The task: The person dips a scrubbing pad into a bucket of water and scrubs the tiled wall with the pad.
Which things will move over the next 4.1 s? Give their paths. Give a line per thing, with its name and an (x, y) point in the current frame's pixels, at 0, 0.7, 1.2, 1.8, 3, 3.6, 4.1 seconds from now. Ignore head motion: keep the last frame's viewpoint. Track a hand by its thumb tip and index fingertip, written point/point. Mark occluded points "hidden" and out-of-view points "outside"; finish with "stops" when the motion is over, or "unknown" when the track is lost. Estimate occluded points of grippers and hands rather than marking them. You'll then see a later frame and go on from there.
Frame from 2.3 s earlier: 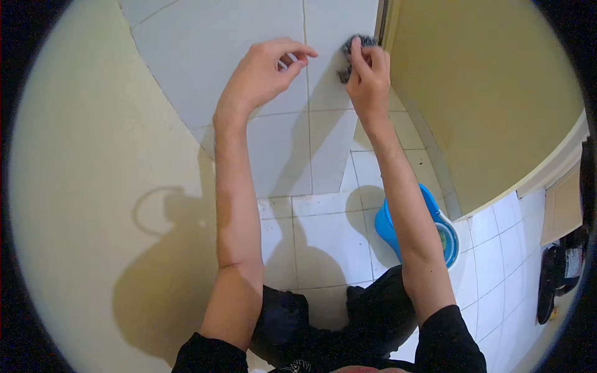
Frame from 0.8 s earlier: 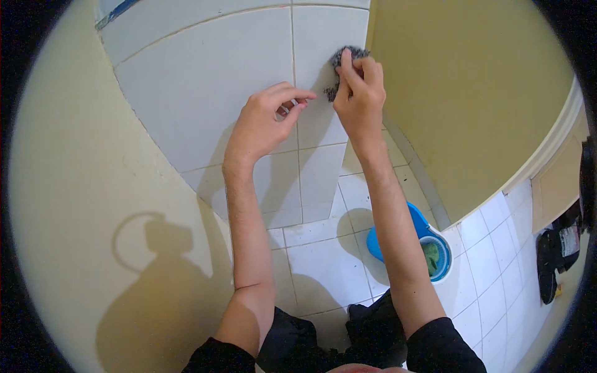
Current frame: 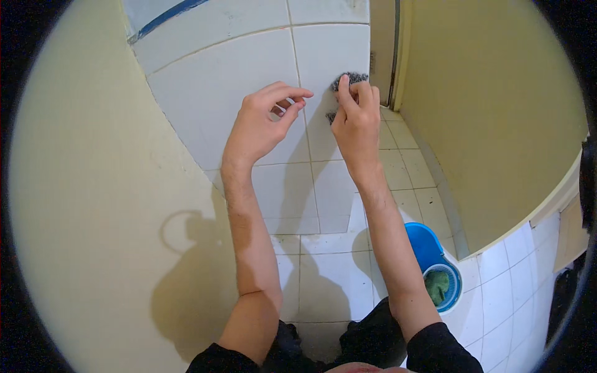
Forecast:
steel wool scrubbing pad: (350, 85) (355, 90) (356, 100) (363, 74) (368, 94) stops
left hand: (303, 106)/(313, 95) (309, 109)/(319, 99) (295, 108)/(306, 99) (298, 114)/(308, 105) (283, 136)/(291, 129) (295, 152)/(309, 145) (272, 134)/(284, 126)
right hand: (345, 106)/(343, 80) (348, 108)/(348, 86) (353, 111)/(351, 89) (356, 93)/(356, 70) (362, 114)/(359, 92) (360, 114)/(362, 90) (361, 109)/(362, 85)

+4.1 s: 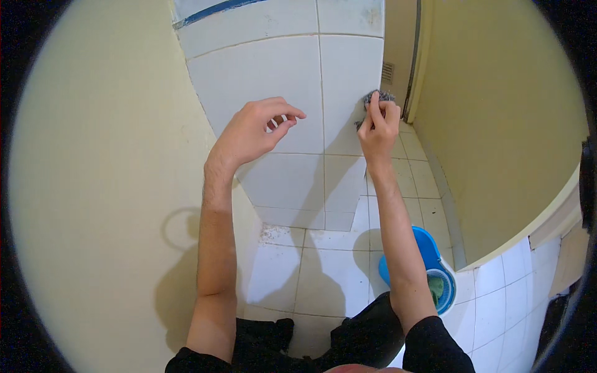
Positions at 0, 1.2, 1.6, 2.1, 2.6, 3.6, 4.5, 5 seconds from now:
steel wool scrubbing pad: (378, 102) (379, 103) (379, 107) (375, 102) (376, 95) (371, 98) (364, 113) (366, 122)
left hand: (292, 125)/(302, 119) (299, 117)/(309, 111) (306, 118)/(315, 113) (313, 121)/(321, 116) (311, 122)/(319, 116) (305, 116)/(305, 111) (308, 112)/(303, 107) (310, 113)/(303, 108)
right hand: (370, 113)/(372, 92) (377, 111)/(371, 94) (375, 116)/(373, 100) (375, 115)/(370, 95) (374, 112)/(370, 90) (369, 114)/(363, 95) (363, 128)/(356, 110) (363, 130)/(360, 114)

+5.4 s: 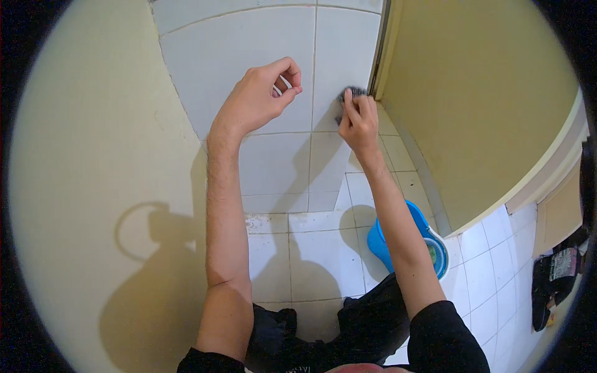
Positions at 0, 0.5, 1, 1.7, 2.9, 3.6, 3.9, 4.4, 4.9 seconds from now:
steel wool scrubbing pad: (353, 97) (345, 112) (343, 112) (325, 89) (327, 123) (354, 109) (354, 95) stops
right hand: (349, 109)/(346, 92) (343, 121)/(338, 103) (339, 124)/(335, 104) (322, 109)/(317, 88) (329, 137)/(321, 118) (351, 122)/(349, 105) (349, 114)/(346, 95) stops

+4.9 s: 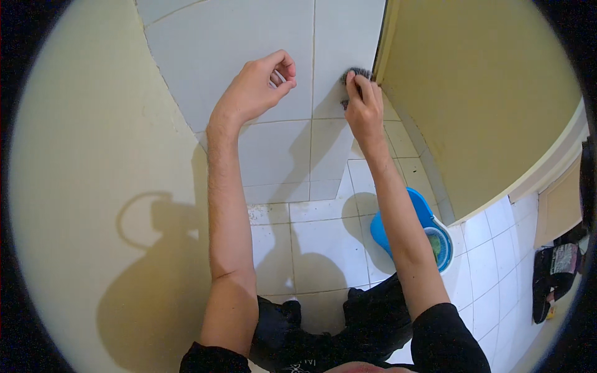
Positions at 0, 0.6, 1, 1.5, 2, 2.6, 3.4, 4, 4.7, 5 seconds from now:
steel wool scrubbing pad: (356, 77) (359, 110) (368, 93) (369, 91) (372, 97) (369, 96) (372, 100) (360, 81) (335, 86) (324, 91)
left hand: (297, 83)/(289, 77) (299, 86)/(291, 81) (297, 82)/(290, 77) (297, 85)/(290, 80) (299, 84)/(292, 80) (296, 83)/(292, 77) (300, 80)/(291, 76) (294, 79)/(286, 74) (282, 80)/(274, 75) (273, 80)/(265, 75)
right hand: (355, 97)/(350, 77) (357, 118)/(354, 105) (363, 105)/(360, 90) (364, 99)/(362, 84) (368, 102)/(368, 87) (363, 104)/(362, 89) (366, 107)/(366, 91) (356, 96)/(353, 80) (326, 101)/(325, 82) (322, 108)/(317, 87)

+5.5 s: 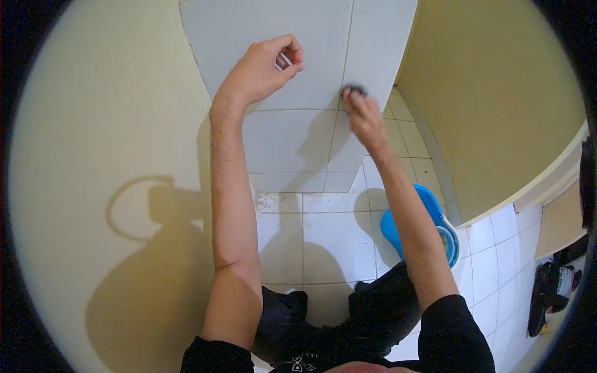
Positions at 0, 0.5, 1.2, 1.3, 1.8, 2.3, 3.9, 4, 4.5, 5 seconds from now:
steel wool scrubbing pad: (354, 93) (362, 96) (375, 58) (377, 78) (378, 96) (384, 70) (390, 50) (382, 67) (362, 45) (363, 36)
left hand: (301, 66)/(293, 63) (309, 68)/(301, 63) (306, 71)/(299, 68) (309, 70)/(302, 67) (304, 68)/(314, 54) (306, 70)/(307, 68) (305, 69)/(301, 57) (306, 71)/(303, 59) (307, 74)/(302, 65) (304, 72)/(299, 63)
right hand: (352, 106)/(347, 89) (357, 109)/(353, 88) (371, 81)/(367, 60) (374, 93)/(370, 74) (376, 100)/(372, 86) (375, 79)/(373, 64) (377, 65)/(377, 49) (377, 75)/(376, 60) (362, 61)/(361, 45) (359, 61)/(356, 40)

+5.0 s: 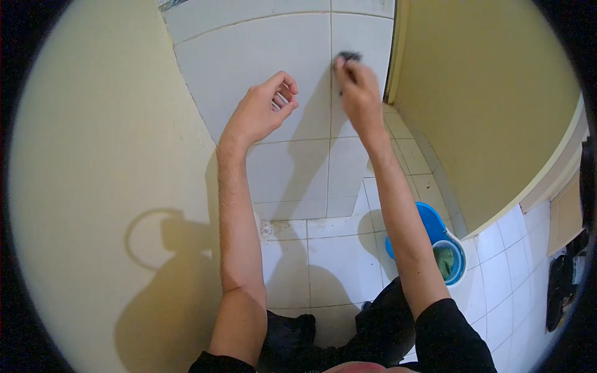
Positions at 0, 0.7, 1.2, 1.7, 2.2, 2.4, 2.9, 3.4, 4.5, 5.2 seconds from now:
steel wool scrubbing pad: (348, 62) (346, 121) (347, 133) (347, 132) (355, 122) (371, 101) (357, 116) (324, 130) (279, 93) (284, 27)
left hand: (294, 104)/(289, 96) (296, 103)/(290, 96) (301, 103)/(295, 98) (302, 104)/(297, 99) (301, 103)/(295, 98) (301, 104)/(295, 99) (300, 106)/(294, 101) (293, 105)/(287, 100) (243, 95)/(236, 93) (244, 95)/(238, 93)
right hand: (347, 86)/(341, 66) (345, 132)/(338, 119) (348, 142)/(339, 130) (352, 146)/(341, 131) (357, 134)/(348, 119) (363, 116)/(357, 98) (353, 134)/(347, 119) (325, 143)/(317, 129) (281, 108)/(268, 95) (283, 56)/(270, 36)

